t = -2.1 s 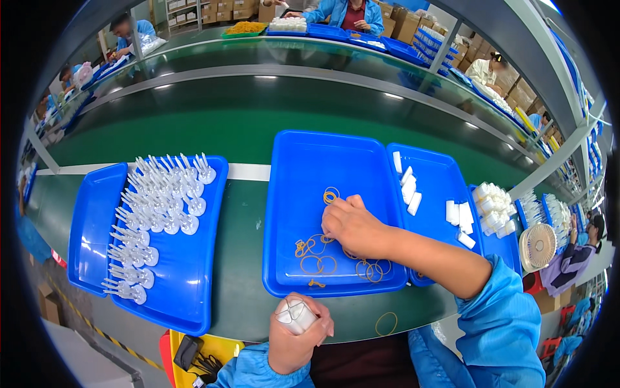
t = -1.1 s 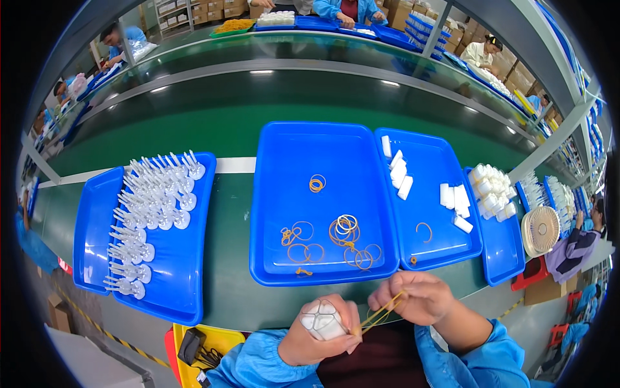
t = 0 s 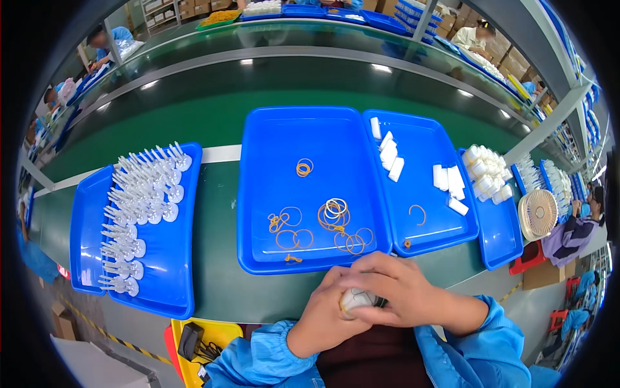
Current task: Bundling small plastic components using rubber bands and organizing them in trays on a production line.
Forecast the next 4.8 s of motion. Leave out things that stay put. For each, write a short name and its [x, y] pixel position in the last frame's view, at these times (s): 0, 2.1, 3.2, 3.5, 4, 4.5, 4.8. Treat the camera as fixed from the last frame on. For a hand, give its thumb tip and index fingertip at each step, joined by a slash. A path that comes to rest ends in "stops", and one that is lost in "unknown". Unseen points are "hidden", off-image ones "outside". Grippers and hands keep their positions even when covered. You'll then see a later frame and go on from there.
bundle of white plastic pieces: [356, 302] [502, 189] hidden hidden hidden hidden hidden
pronged plastic base: hidden hidden [379, 308] [378, 308] [377, 316] [350, 307] [352, 316]
white plastic piece: hidden hidden [411, 257] [406, 261] [395, 299] [366, 280] [369, 292]
white plastic piece: [389, 158] [389, 158] [389, 158] [389, 158] [389, 158] [388, 162] [406, 192]
white plastic piece: [396, 169] [396, 169] [396, 169] [396, 169] [396, 169] [392, 173] [407, 201]
left hand: [373, 313]/[366, 284] [135, 267]/[122, 257] [376, 317]/[382, 315] [375, 313]/[380, 311] [377, 318]/[378, 311] [352, 311]/[345, 299] [350, 323]/[349, 305]
right hand: [353, 306]/[348, 284] [507, 183]/[510, 184] [414, 246]/[403, 222] [406, 253]/[398, 244] [401, 278]/[394, 282] [393, 160]/[384, 151] [413, 194]/[410, 180]

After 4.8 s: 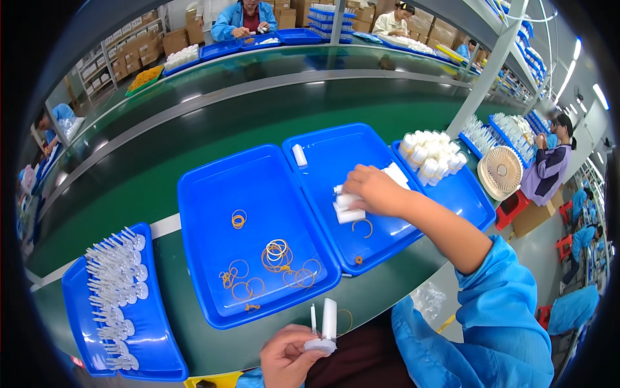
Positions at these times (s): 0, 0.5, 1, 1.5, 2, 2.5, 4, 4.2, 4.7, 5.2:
pronged plastic base: [320, 344] [338, 337] [345, 337] [330, 337] [330, 344] [335, 341] [328, 347] [324, 340] [327, 334] [329, 336]
white plastic piece: [329, 319] [350, 313] [360, 324] [338, 314] [335, 319] [344, 316] hidden [332, 315] stops
white plastic piece: [344, 189] [357, 278] [370, 295] [334, 308] [323, 315] [329, 315] hidden [326, 309] stops
white plastic piece: [348, 199] [354, 199] [354, 199] [354, 199] [331, 207] [324, 279] [340, 324] [310, 309] stops
white plastic piece: [347, 207] [354, 211] [354, 211] [354, 211] [354, 211] [354, 211] [354, 211] [349, 217] [332, 241] [325, 275]
left hand: [320, 351]/[312, 336] [340, 343]/[340, 337] [347, 346]/[352, 344] [331, 343]/[324, 336] [335, 345]/[330, 342] [338, 345]/[334, 343] [332, 346]/[321, 338] [324, 340]/[319, 335] [323, 339]/[327, 336] [330, 343]/[334, 338]
right hand: [356, 206]/[347, 193] [360, 276]/[349, 277] [367, 298]/[367, 297] [341, 290]/[332, 272] [322, 221]/[320, 198] [308, 275]/[307, 271] [341, 315]/[330, 306] [351, 236]/[342, 223] [331, 243]/[318, 232] [320, 270]/[304, 261]

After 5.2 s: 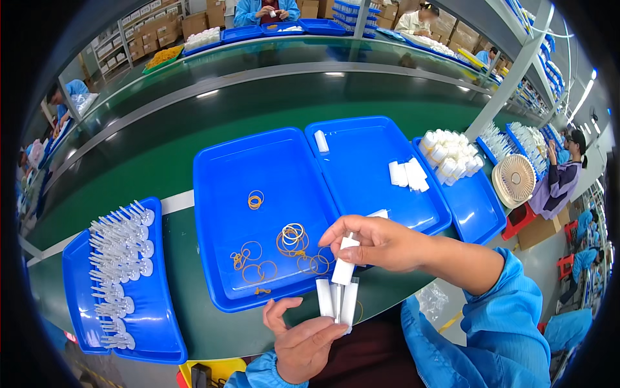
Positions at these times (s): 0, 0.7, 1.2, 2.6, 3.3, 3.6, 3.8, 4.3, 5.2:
pronged plastic base: [339, 327] [350, 339] [342, 340] [258, 325] [320, 332] [309, 335] [328, 327] [284, 323] [334, 343]
white plastic piece: [349, 304] [365, 317] [356, 326] hidden hidden hidden hidden hidden hidden
white plastic piece: [325, 298] [338, 310] [324, 312] hidden hidden hidden hidden hidden hidden
white plastic piece: [345, 262] [356, 290] [346, 317] hidden hidden hidden hidden hidden hidden
yellow rubber band: [252, 250] [252, 250] [252, 250] [281, 302] [322, 373] [336, 312] [331, 326] [321, 359] hidden
left hand: [339, 334]/[345, 329] [338, 341]/[351, 343] [349, 340]/[296, 322] [286, 317]/[267, 308] [335, 330]/[270, 281] [331, 327]/[255, 282] [342, 318]/[270, 291] [311, 318]/[235, 275] [333, 344]/[308, 318]
right hand: [339, 257]/[322, 247] [350, 281]/[348, 277] [342, 313]/[339, 308] [285, 292]/[278, 288] outside/[351, 387] [378, 293]/[344, 279] [330, 342]/[308, 309] [376, 380]/[373, 376] [331, 349]/[327, 336]

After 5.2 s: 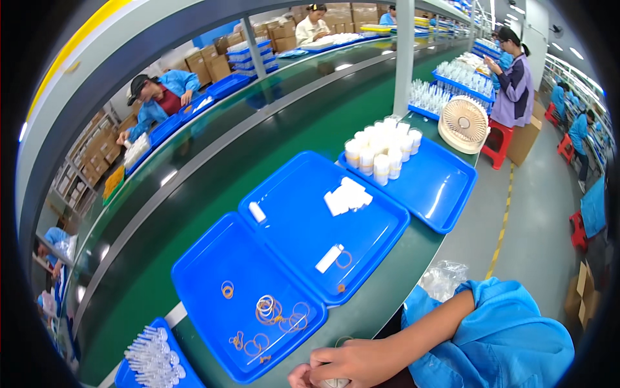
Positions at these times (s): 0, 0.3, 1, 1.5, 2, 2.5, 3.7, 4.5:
pronged plastic base: [332, 382] [393, 203] [409, 163] hidden hidden hidden hidden hidden
pronged plastic base: hidden hidden hidden outside outside [332, 370] [345, 371] [329, 375]
white plastic piece: [328, 258] [328, 258] [328, 258] [328, 258] [328, 258] [328, 258] [328, 258] [312, 262]
white plastic piece: hidden hidden hidden [329, 204] [323, 243] [317, 316] [344, 337] [322, 351]
left hand: [344, 378]/[293, 373] outside outside outside outside [334, 374]/[333, 372] [344, 374]/[342, 370] [332, 377]/[324, 376]
right hand: outside/[318, 381] [408, 210]/[411, 184] [412, 165]/[406, 143] [328, 208]/[326, 195] [319, 255]/[304, 228] [310, 306]/[296, 300] [337, 336]/[338, 332] [320, 267]/[310, 261]

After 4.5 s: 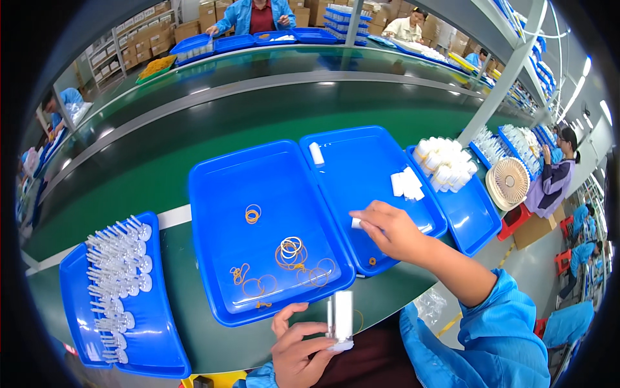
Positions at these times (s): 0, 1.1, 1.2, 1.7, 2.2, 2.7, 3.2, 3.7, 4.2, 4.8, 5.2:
pronged plastic base: [339, 343] [353, 335] [353, 335] [346, 338] [323, 330] [313, 339] [343, 333] [345, 330] [356, 343] [332, 332] [344, 338]
white plastic piece: [360, 223] [356, 289] [358, 290] [353, 306] [321, 303] [305, 310] [332, 306] [335, 305] [350, 311] hidden hidden
white plastic piece: [343, 314] [365, 314] [366, 314] [362, 321] [330, 305] [313, 310] [355, 311] [354, 312] [367, 326] [356, 316] [349, 308]
white plastic piece: [316, 153] [316, 153] [316, 153] [316, 153] [316, 153] [322, 162] [349, 273] [356, 281] [375, 303] [328, 293] [329, 307]
white plastic piece: hidden hidden hidden hidden hidden hidden hidden hidden [397, 181] [399, 182] [367, 213]
left hand: [340, 346]/[335, 343] [345, 347]/[358, 345] [345, 347]/[358, 345] [342, 341]/[338, 339] [323, 334]/[311, 326] [314, 344]/[308, 336] [337, 343]/[348, 339] [342, 340]/[352, 337] [353, 347]/[355, 346] [330, 330]/[325, 327] [345, 343]/[338, 336]
right hand: [363, 231]/[357, 222] [353, 282]/[353, 281] [353, 283]/[354, 282] [349, 303]/[349, 299] [325, 291]/[319, 284] [330, 173]/[330, 163] [345, 264]/[330, 256] [354, 279]/[355, 270] [371, 302]/[372, 296] [391, 169]/[401, 158] [358, 225]/[359, 214]

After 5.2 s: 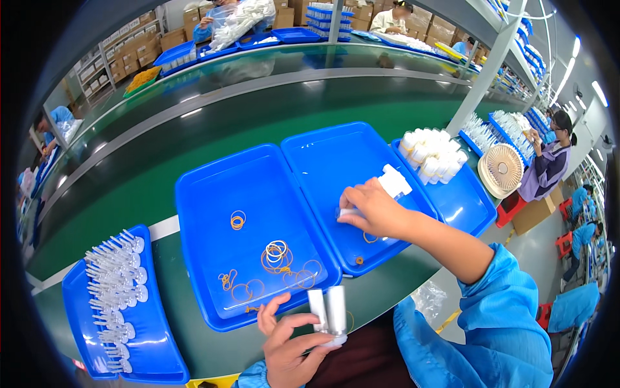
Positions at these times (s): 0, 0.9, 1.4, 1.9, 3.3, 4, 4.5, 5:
pronged plastic base: [332, 339] [339, 337] [337, 340] [341, 343] [254, 346] [284, 368] [336, 326] [338, 338]
white plastic piece: [336, 309] [347, 308] [348, 312] [352, 318] hidden hidden hidden hidden
white plastic piece: [317, 308] [325, 306] [325, 309] [331, 313] hidden hidden hidden hidden
white plastic piece: [351, 212] [334, 260] [330, 281] [332, 296] hidden hidden hidden hidden
yellow rubber band: [255, 288] [255, 288] [255, 288] [255, 288] [259, 284] [314, 342] hidden hidden
left hand: [334, 344]/[326, 337] [340, 343]/[338, 340] [339, 343]/[337, 342] [345, 347]/[342, 343] [278, 340]/[252, 327] outside/[304, 372] [339, 330]/[286, 286] [338, 334]/[316, 310]
right hand: [345, 224]/[346, 213] [338, 260]/[325, 257] [324, 271]/[319, 271] [330, 293]/[333, 284] [260, 279]/[258, 275] [318, 336]/[296, 329] [369, 351]/[339, 333] [366, 340]/[335, 315]

